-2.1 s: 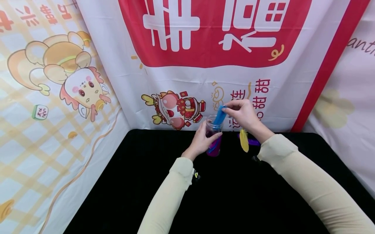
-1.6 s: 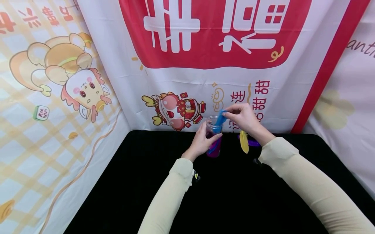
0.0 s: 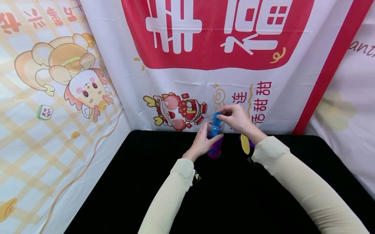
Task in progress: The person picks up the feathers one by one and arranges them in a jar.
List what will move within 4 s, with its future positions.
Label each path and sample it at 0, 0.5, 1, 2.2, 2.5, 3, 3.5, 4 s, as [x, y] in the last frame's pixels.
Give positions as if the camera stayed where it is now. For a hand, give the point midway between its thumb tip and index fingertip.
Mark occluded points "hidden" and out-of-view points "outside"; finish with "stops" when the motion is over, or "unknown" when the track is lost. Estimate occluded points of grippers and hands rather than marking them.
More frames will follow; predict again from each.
blue feather: [216, 124] [213, 148] stops
right hand: [214, 114] [214, 115] [216, 117] [228, 121] [233, 122] [240, 126] [249, 133] [255, 138]

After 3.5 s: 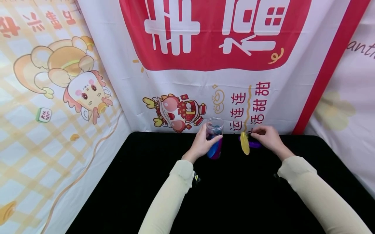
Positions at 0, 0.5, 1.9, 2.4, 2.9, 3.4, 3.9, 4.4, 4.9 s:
purple feather: [254, 145] [254, 145] [253, 145] [253, 145] [257, 148] [264, 149] [264, 146] [262, 143] [266, 143]
right hand: [248, 133] [254, 139] [255, 143] [254, 144] [259, 146] [267, 144] [268, 141] [267, 139] [271, 138]

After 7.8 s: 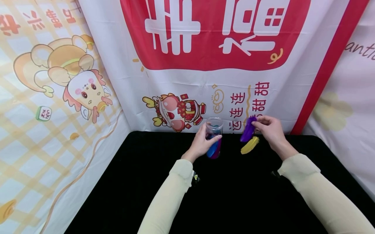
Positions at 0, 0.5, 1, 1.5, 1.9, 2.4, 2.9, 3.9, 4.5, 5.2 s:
purple feather: [248, 129] [242, 123] [237, 119] [233, 115] [229, 112] [222, 111] [219, 115] [216, 121] [214, 145] [214, 145]
right hand: [249, 122] [243, 115] [237, 111] [234, 107] [230, 104] [224, 103] [220, 107] [216, 115] [218, 115] [230, 118]

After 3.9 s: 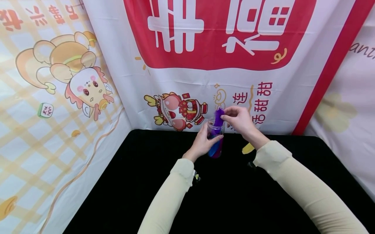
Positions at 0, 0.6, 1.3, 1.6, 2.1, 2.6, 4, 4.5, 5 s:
purple feather: [219, 120] [216, 145] stops
right hand: [218, 115] [221, 115] [232, 118] [235, 121] [242, 127] [248, 133] [259, 140] [255, 140] [248, 141]

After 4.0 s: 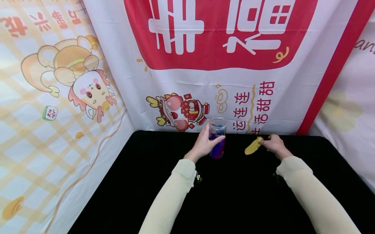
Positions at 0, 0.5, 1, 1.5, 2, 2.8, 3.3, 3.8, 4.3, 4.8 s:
yellow feather: [254, 146] [253, 146] [252, 144] [252, 144] [250, 143] [251, 140] [250, 139] [249, 139] [248, 135] [245, 132]
right hand: [261, 140] [257, 140] [251, 142] [250, 141] [250, 139] [249, 135] [248, 134] [247, 134] [245, 130] [244, 126]

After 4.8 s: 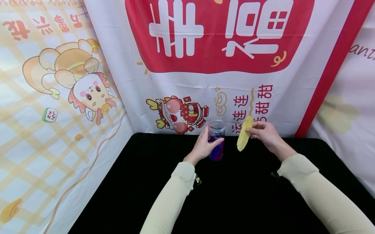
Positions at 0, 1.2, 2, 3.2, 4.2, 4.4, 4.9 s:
yellow feather: [244, 133] [241, 125] [240, 116] [230, 110] [220, 118] [219, 120] [217, 123]
right hand: [243, 128] [241, 121] [239, 111] [230, 105] [220, 113] [219, 114] [216, 118]

